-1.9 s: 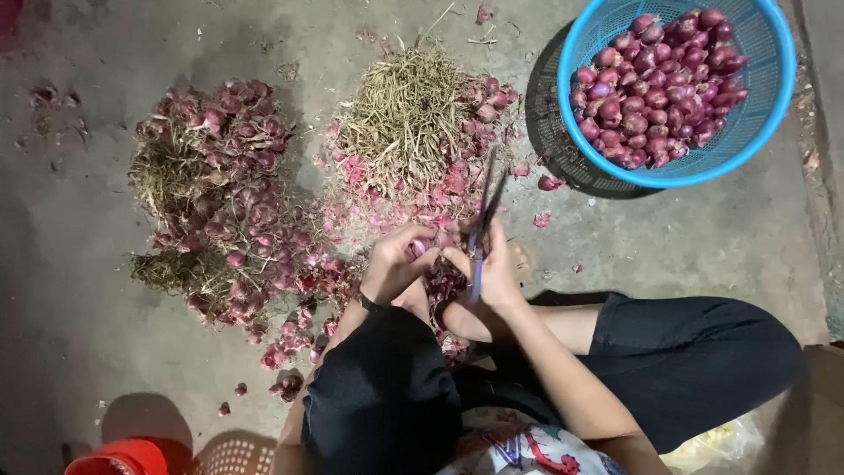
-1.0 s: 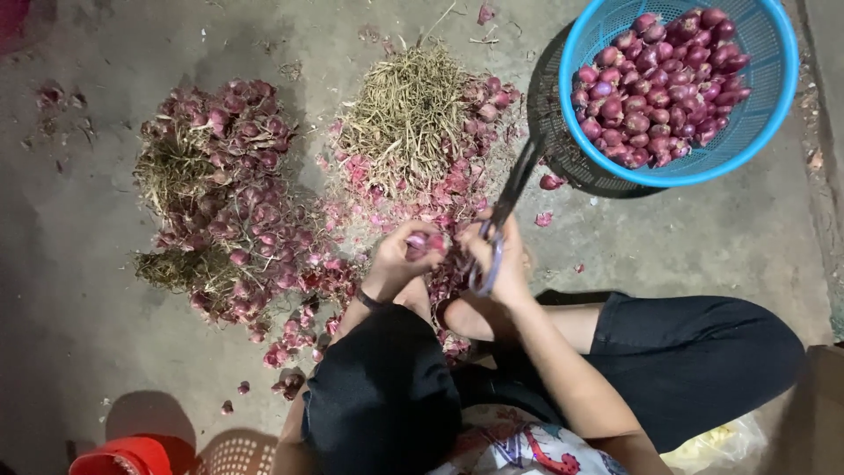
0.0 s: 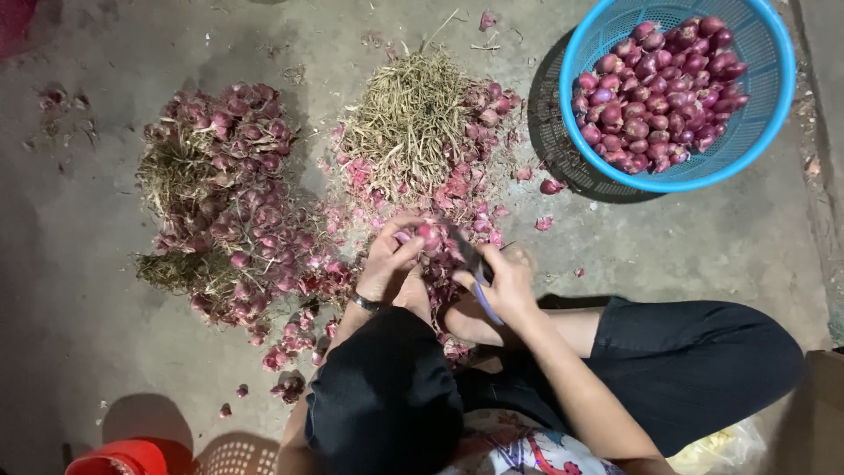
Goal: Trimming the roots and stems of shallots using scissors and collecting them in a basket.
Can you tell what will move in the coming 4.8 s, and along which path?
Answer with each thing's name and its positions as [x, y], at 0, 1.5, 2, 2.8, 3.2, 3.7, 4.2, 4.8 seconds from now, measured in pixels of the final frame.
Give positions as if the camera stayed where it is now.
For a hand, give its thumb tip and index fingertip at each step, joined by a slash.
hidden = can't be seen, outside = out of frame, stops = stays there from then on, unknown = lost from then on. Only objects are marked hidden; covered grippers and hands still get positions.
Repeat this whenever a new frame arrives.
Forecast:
purple-handled scissors: [472, 261] [490, 263] [474, 271] [528, 223] [494, 236] [486, 227] [465, 247] [469, 253]
small cluster of purple shallots: [422, 236] [400, 238] [393, 236] [439, 231] [444, 222] [445, 232] [416, 210] [420, 214]
left hand: [421, 237]/[419, 221] [417, 238]/[417, 219] [412, 243]/[419, 222] [450, 242]/[453, 213] [444, 220]/[454, 197] [453, 251]/[453, 214] [419, 227]/[412, 188] [423, 227]/[419, 198]
right hand: [455, 276]/[470, 253] [476, 270]/[478, 253] [475, 303]/[477, 274] [497, 233]/[484, 243] [459, 246]/[491, 204] [465, 246]/[481, 220] [454, 277]/[474, 241] [458, 274]/[472, 252]

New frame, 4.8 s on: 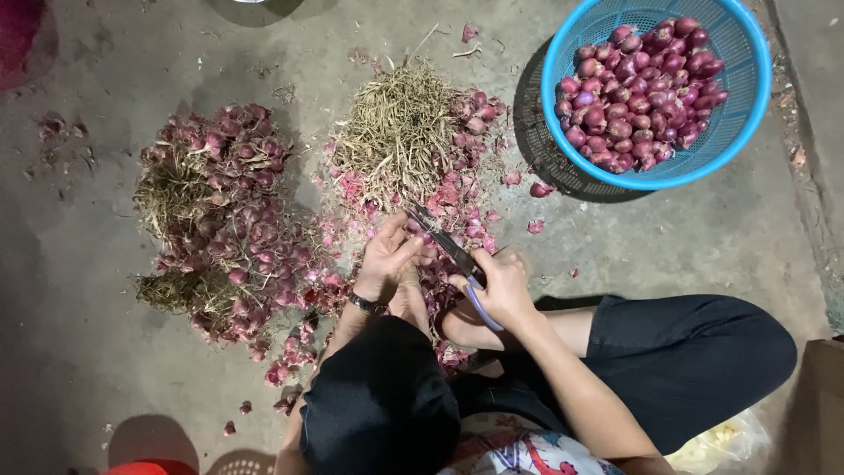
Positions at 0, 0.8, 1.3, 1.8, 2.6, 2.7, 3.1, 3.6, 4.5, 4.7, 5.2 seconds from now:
purple-handled scissors: [463, 261] [483, 232] [484, 247] [598, 198] [454, 243] [450, 245] [434, 257] [424, 259] [426, 259] [430, 261] [448, 222]
small cluster of purple shallots: [413, 226] [445, 250] [458, 262] hidden hidden hidden hidden hidden hidden hidden hidden
round red shallot: hidden hidden hidden hidden [334, 236] [342, 226] [377, 234] [383, 244] [383, 241] [385, 242] [413, 245]
left hand: [416, 239]/[411, 210] [446, 264]/[440, 210] [457, 281]/[459, 233] [379, 214]/[354, 193] [343, 244]/[327, 227] [361, 229]/[357, 224] [387, 235]/[381, 228] [393, 247]/[388, 240] [374, 238]/[375, 228] [375, 236]/[377, 223] [406, 254]/[413, 229]
right hand: [452, 283]/[466, 261] [454, 253]/[467, 230] [452, 263]/[464, 248] [555, 192]/[580, 185] [455, 254]/[461, 248] [442, 257]/[454, 252] [433, 275]/[439, 256] [428, 273]/[426, 255] [424, 284]/[432, 258] [426, 280]/[435, 262] [424, 246]/[436, 227]

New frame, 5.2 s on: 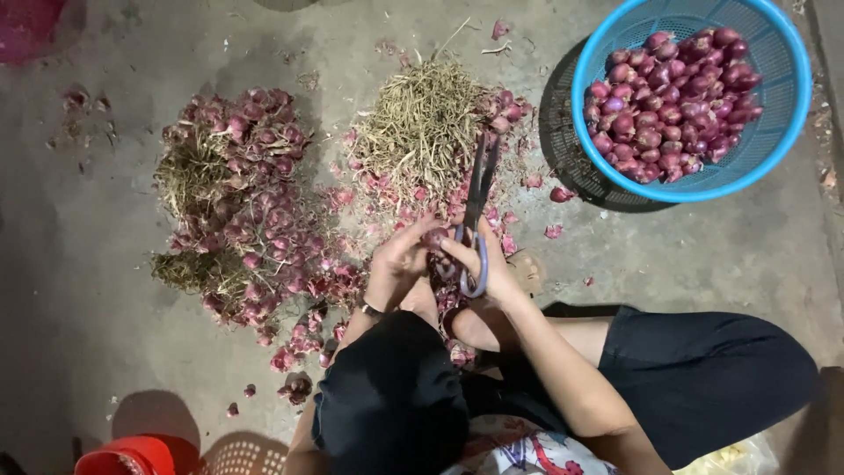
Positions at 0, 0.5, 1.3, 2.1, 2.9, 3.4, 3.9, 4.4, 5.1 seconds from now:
purple-handled scissors: [472, 218] [479, 223] [481, 234] [453, 233] [439, 237] [451, 217] [460, 238] [472, 223] [458, 238]
round red shallot: [435, 239] [439, 246] [456, 259] hidden hidden hidden hidden hidden hidden
small pink shallot: hidden hidden hidden [386, 213] [390, 211] [418, 230] [407, 226] [436, 244] [428, 261]
left hand: [427, 247]/[437, 222] [440, 265]/[446, 228] [456, 276]/[460, 240] [389, 215]/[394, 211] [393, 212]/[390, 203] [426, 233]/[423, 217] [419, 226]/[414, 213] [429, 244]/[436, 224] [437, 267]/[435, 250]
right hand: [446, 240]/[459, 222] [452, 255]/[463, 220] [456, 259]/[471, 240] [449, 249]/[458, 238] [433, 250]/[443, 246] [430, 236]/[444, 219] [435, 251]/[447, 215] [451, 240]/[462, 214] [438, 257]/[446, 242]

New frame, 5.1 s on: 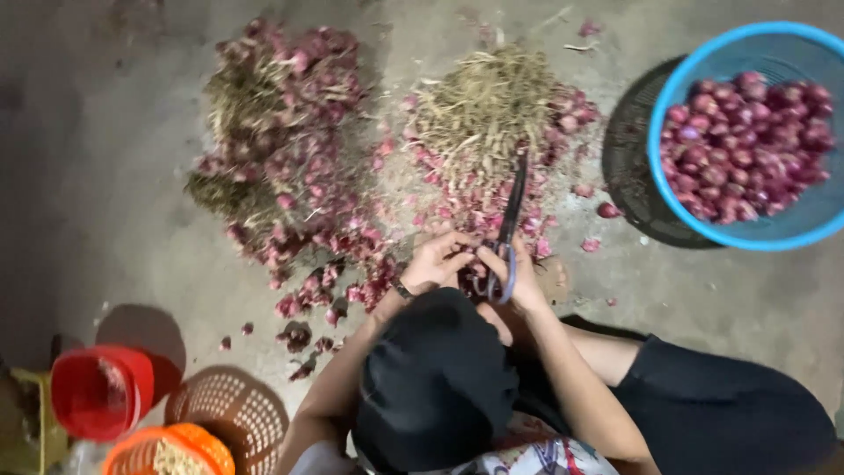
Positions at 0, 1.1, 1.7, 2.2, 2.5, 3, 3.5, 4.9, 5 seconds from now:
purple-handled scissors: [505, 237] [431, 222] [586, 219] [631, 218] [508, 250] [479, 237] [491, 229] [532, 230] [540, 230]
small red shallot: hidden hidden hidden hidden [426, 163] [435, 208] [446, 213] hidden hidden
left hand: [477, 261]/[479, 244] [421, 277]/[426, 275] [342, 309]/[341, 318] [414, 218]/[424, 189] [447, 196]/[441, 183] [436, 203]/[440, 203] [449, 219]/[454, 204] [505, 253]/[510, 247] [515, 251]/[518, 243]
right hand: [482, 252]/[491, 239] [392, 312]/[390, 271] [569, 223]/[570, 208] [636, 203]/[645, 188] [494, 256]/[502, 251] [470, 245]/[481, 254] [470, 242]/[485, 234] [514, 258]/[540, 229] [518, 251]/[542, 231]

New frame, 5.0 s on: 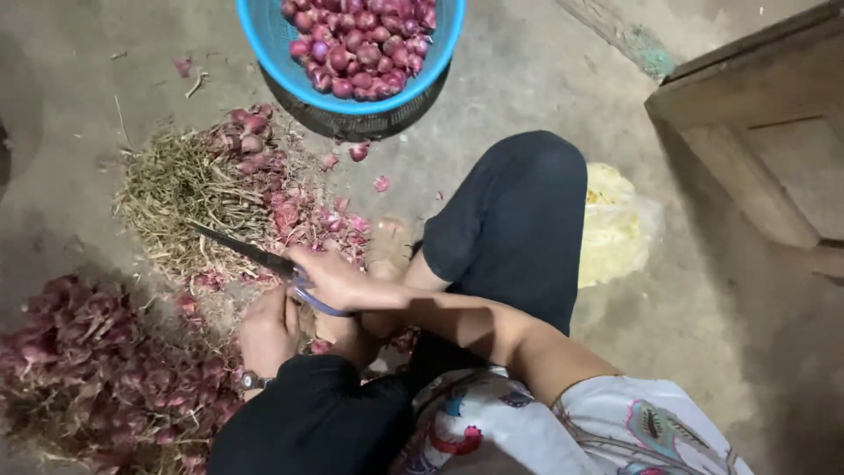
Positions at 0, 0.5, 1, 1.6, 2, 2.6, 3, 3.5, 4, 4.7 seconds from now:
purple-handled scissors: [282, 267] [358, 168] [302, 262] [205, 331] [245, 308] [275, 323] [247, 308] [245, 303] [245, 313] [243, 339]
pink shallot with dry stem: hidden hidden hidden hidden hidden [229, 337] [231, 340] [243, 339] [233, 364] [155, 383]
left hand: [291, 296]/[289, 287] [259, 339]/[259, 338] [223, 317]/[202, 318] [214, 342]/[214, 345] [250, 311]/[249, 311] [241, 334]/[227, 329] [247, 339]/[224, 326] [259, 344]/[236, 327] [255, 345]/[240, 328] [149, 398]/[136, 378]
right hand: [287, 298]/[285, 265] [357, 158]/[339, 140] [282, 275]/[286, 246] [218, 356]/[209, 331] [239, 329]/[249, 308] [274, 344]/[292, 325] [248, 345]/[243, 311] [243, 338]/[234, 311] [230, 348]/[231, 315] [259, 368]/[246, 325]

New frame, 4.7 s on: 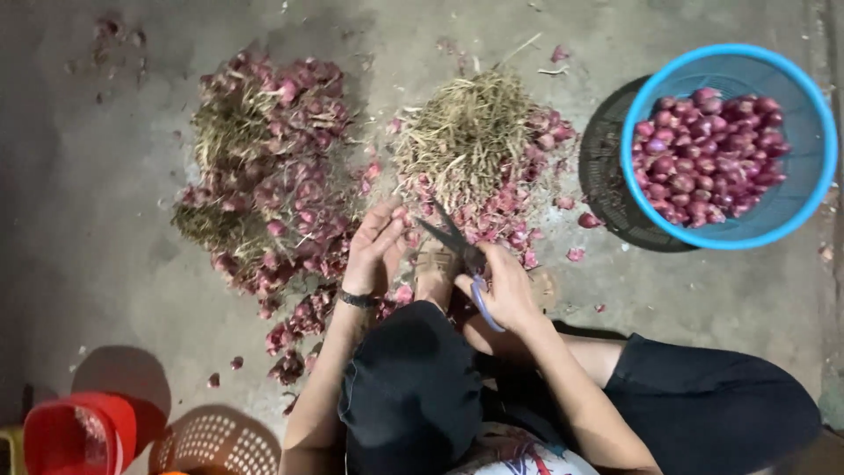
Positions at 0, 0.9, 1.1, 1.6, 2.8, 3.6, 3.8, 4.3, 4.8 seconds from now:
purple-handled scissors: [466, 252] [475, 259] [472, 261] [486, 254] [484, 227] [473, 238] [473, 245] [468, 252] [491, 234]
pink shallot with dry stem: [405, 218] [426, 228] [415, 237] [436, 234] hidden hidden hidden hidden hidden
tiny shallot with dry stem: hidden hidden hidden hidden [418, 192] [410, 199] [414, 222] [430, 228] [458, 254]
left hand: [397, 223]/[396, 201] [424, 233]/[421, 212] [423, 236]/[424, 220] [431, 232]/[435, 222] [428, 198]/[429, 191] [420, 204]/[418, 190] [409, 218]/[413, 204] [434, 229]/[428, 220] [463, 259]/[458, 253]
right hand: [456, 281]/[474, 245] [466, 286]/[479, 259] [465, 291]/[480, 255] [477, 275]/[490, 259] [477, 246]/[484, 237] [465, 255]/[475, 249] [466, 265]/[479, 248] [460, 275]/[474, 252] [466, 253]/[479, 238]

